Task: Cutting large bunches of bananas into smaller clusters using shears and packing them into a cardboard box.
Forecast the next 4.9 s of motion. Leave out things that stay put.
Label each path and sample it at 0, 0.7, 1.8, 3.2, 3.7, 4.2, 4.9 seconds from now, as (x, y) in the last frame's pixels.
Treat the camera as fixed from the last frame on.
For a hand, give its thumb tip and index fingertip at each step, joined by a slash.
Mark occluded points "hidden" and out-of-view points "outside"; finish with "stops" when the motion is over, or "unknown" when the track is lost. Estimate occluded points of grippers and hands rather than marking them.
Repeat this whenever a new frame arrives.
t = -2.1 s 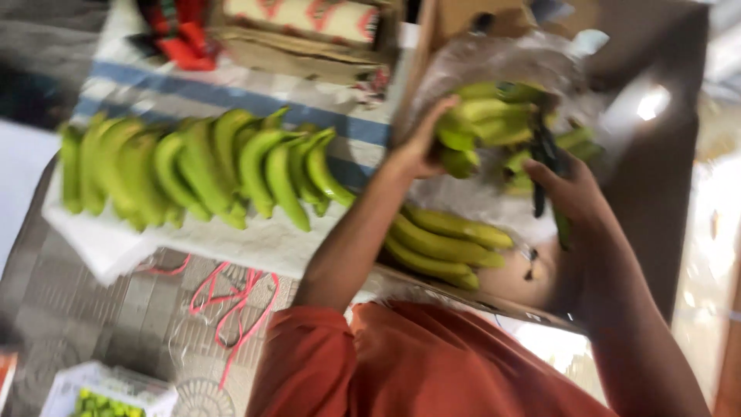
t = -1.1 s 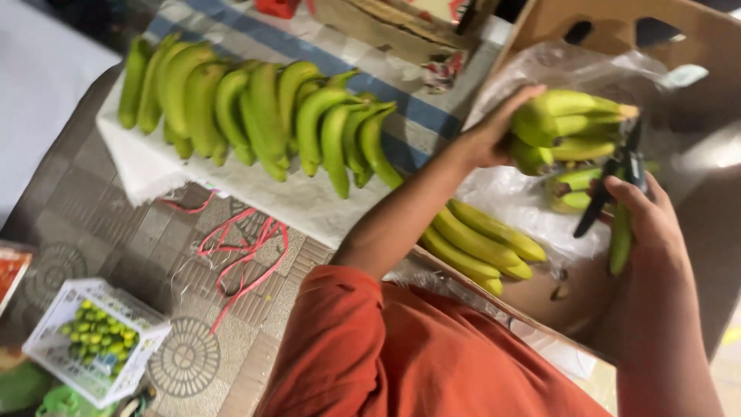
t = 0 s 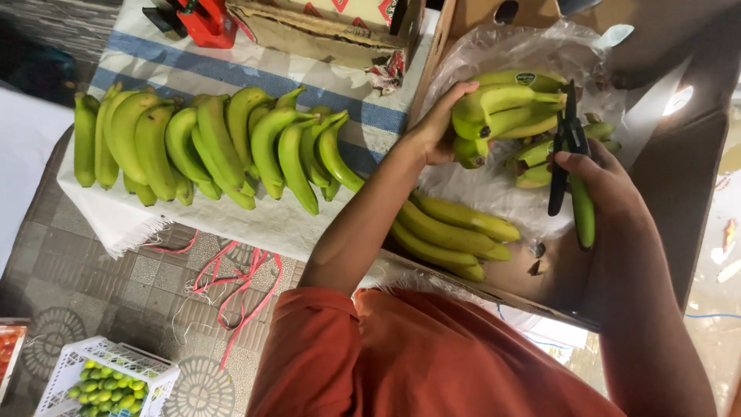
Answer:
green and black shears: (571, 151) (568, 151) (584, 154) hidden hidden hidden (639, 167)
small green banana cluster: (500, 116) (500, 112) (492, 112) (184, 114) (190, 123) (198, 117) (182, 133)
left hand: (479, 82)/(503, 110) (478, 81)/(498, 110) (480, 78)/(493, 113) (184, 115)/(188, 109) (182, 108)/(169, 115) (200, 120)/(173, 121) (368, 78)/(366, 66)
right hand: (563, 157)/(560, 144) (562, 180)/(548, 155) (574, 144)/(570, 156) unknown

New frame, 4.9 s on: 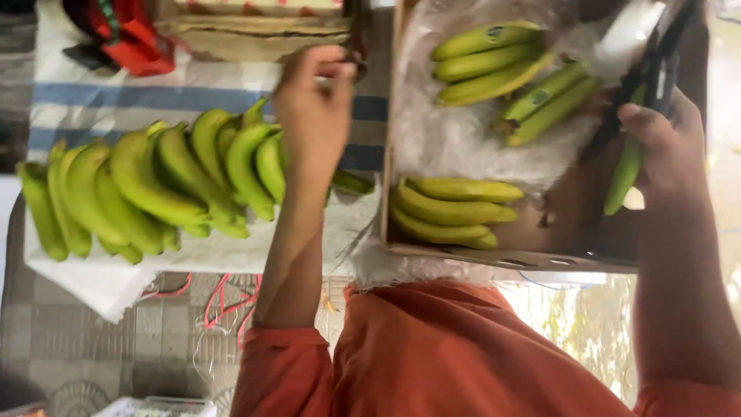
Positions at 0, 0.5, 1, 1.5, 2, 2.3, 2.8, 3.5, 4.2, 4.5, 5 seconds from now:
green and black shears: (643, 98) (693, 104) (697, 100) (691, 98) (698, 101) (705, 98) (702, 103) (613, 128) (609, 119) (609, 119) (615, 119)
small green banana cluster with sticker: (550, 102) (541, 103) (518, 113) (479, 123) (492, 118) (496, 140) (499, 128) (520, 79) (530, 87) (535, 87) (535, 91)
left hand: (342, 73)/(338, 62) (508, 150)/(493, 115) (529, 61)/(533, 47) (524, 90)/(536, 86) (491, 137)/(473, 98) (520, 149)/(484, 119) (523, 141)/(509, 108) (548, 83)/(528, 49) (551, 105)/(517, 50) (557, 109)/(525, 50) (549, 122)/(531, 49)
right hand: (625, 112)/(625, 96) (677, 103)/(668, 94) (670, 102)/(673, 88) (667, 105)/(668, 93) (659, 108)/(668, 95) (666, 104)/(674, 92) (669, 106)/(679, 92) (609, 146)/(580, 115) (603, 129)/(578, 114) (604, 128)/(573, 117) (611, 129)/(585, 113)

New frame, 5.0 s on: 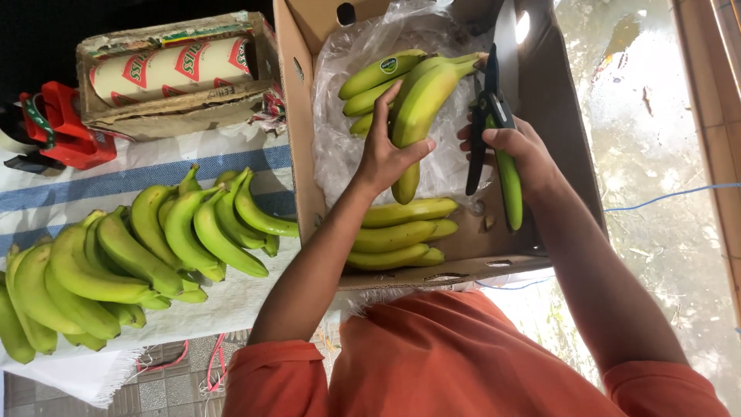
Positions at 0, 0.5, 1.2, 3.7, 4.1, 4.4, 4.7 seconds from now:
green and black shears: (492, 125) (494, 125) (502, 112) hidden (445, 161) (422, 159) (496, 125)
small green banana cluster with sticker: (419, 114) (420, 116) (409, 118) (30, 296) stops
left hand: (432, 141)/(400, 79) (437, 143)/(405, 85) (375, 98)/(424, 101) (8, 305)/(5, 297) outside (14, 236)/(54, 240) (289, 139)/(269, 154)
right hand: (487, 136)/(469, 124) (487, 133)/(480, 138) (477, 123)/(487, 102) unknown

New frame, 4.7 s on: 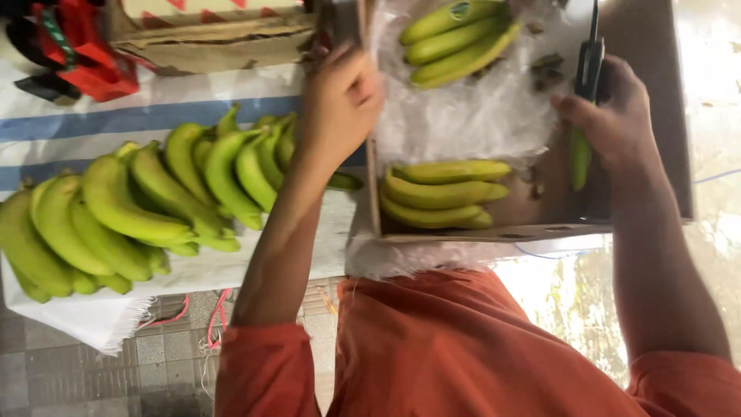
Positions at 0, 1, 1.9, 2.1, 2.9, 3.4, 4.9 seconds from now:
green and black shears: (588, 87) (611, 58) (642, 57) (633, 62) (589, 81) (584, 86) (608, 82)
large green banana bunch with sticker: (460, 43) (452, 38) (541, 4) (525, 27) (475, 91) (489, 103) (509, 97)
left hand: (371, 80)/(353, 93) (482, 64)/(468, 15) (536, 16)/outside (526, 89)/(512, 13) (511, 103)/(490, 55) (495, 120)/(478, 50) (530, 84)/(520, 16)
right hand: (559, 100)/(580, 64) (581, 81)/(612, 44) (607, 74)/(640, 49) (600, 77)/(635, 47) (563, 101)/(599, 61) (554, 106)/(595, 65) (579, 97)/(629, 59)

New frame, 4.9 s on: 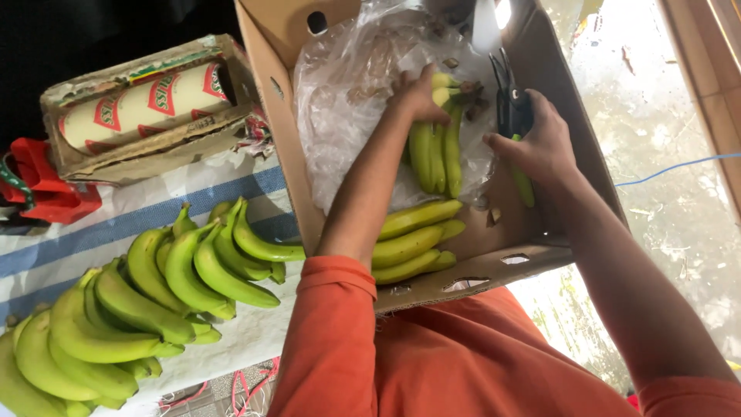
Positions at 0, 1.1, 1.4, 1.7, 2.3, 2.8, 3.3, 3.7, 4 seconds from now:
green and black shears: (513, 116) (463, 172) (458, 172) (462, 174) (457, 169) (453, 174) (467, 167) (464, 173) (463, 174)
large green banana bunch with sticker: (437, 137) (390, 129) (387, 127) (389, 126) (390, 131) (395, 133) stops
left hand: (453, 121)/(427, 60) (392, 123)/(365, 86) (396, 124)/(370, 87) (398, 127)/(376, 89) (404, 130)/(382, 93) (408, 130)/(388, 95) (407, 134)/(394, 99) (409, 134)/(396, 100) (414, 136)/(398, 100)
right hand: (489, 137)/(528, 89) (471, 184)/(434, 169) (462, 180)/(429, 173) (463, 179)/(433, 178) (460, 169)/(433, 175) (457, 179)/(426, 174) (471, 166)/(441, 169) (465, 176)/(444, 180) (464, 171)/(443, 176)

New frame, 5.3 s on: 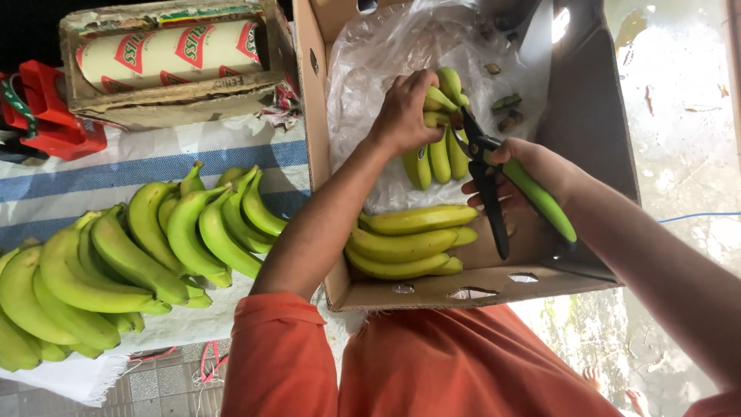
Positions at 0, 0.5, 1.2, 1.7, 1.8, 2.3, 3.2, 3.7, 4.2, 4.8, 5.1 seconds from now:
green and black shears: (492, 164) (494, 168) (494, 164) (475, 155) (470, 149) (466, 147) (480, 143) (491, 130) (507, 138) (497, 133) (499, 121)
large green banana bunch with sticker: (437, 130) (437, 130) (437, 132) (429, 138) (426, 137) (423, 140) (435, 133) (449, 133) (482, 120) (465, 121) (438, 89)
left hand: (447, 129)/(436, 89) (454, 129)/(439, 91) (450, 126)/(441, 90) (438, 112)/(429, 94) (437, 111)/(429, 94) (441, 128)/(433, 98) (443, 114)/(424, 79) (468, 99)/(442, 66) (526, 114)/(459, 60) (490, 117)/(438, 79) (460, 100)/(395, 38)
right hand: (495, 158)/(471, 172) (486, 171)/(474, 178) (488, 171)/(475, 175) (460, 155)/(458, 158) (457, 149)/(454, 152) (454, 152)/(449, 150) (464, 153)/(464, 143) (489, 122)/(459, 127) (498, 108)/(483, 116) (482, 119)/(476, 113) (487, 127)/(478, 104)

